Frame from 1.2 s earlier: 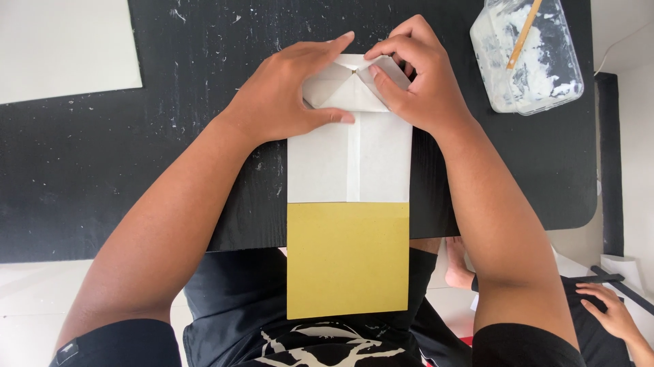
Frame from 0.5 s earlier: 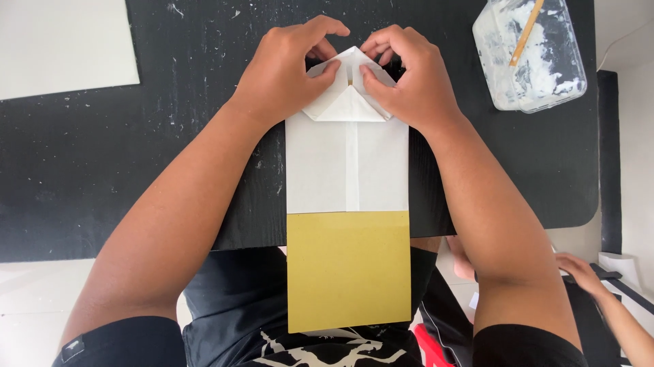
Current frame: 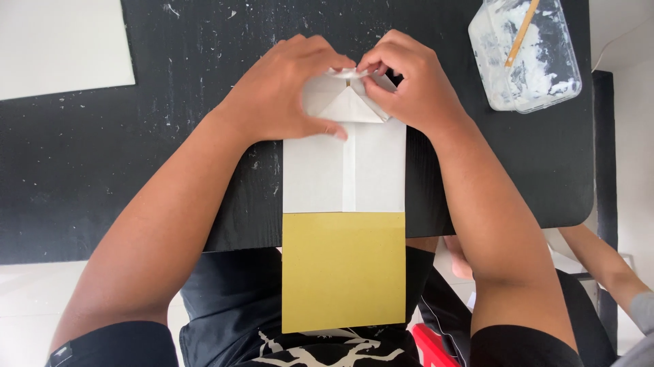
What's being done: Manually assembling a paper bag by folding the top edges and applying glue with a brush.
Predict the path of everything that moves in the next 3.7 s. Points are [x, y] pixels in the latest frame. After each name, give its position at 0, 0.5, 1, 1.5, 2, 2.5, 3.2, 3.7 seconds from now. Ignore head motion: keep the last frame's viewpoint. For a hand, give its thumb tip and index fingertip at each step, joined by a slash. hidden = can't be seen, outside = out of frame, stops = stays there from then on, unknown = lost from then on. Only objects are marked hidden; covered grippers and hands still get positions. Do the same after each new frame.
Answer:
white and yellow paper bag: [344, 198] [345, 199] [344, 198] [346, 198] [343, 198] [339, 192] [349, 187] [356, 189]
left hand: [343, 139]/[353, 71] [340, 135]/[345, 94] [343, 130]/[332, 89] [341, 131]/[329, 83] [341, 127]/[330, 93] [342, 121]/[329, 76] [339, 111]/[335, 91] [373, 127]/[359, 123]
right hand: [368, 75]/[360, 74] [371, 91]/[354, 92] [374, 97]/[357, 94] [376, 93]/[359, 89] [378, 86]/[364, 81] [371, 92]/[367, 79] [361, 113]/[356, 85] [364, 109]/[371, 73]

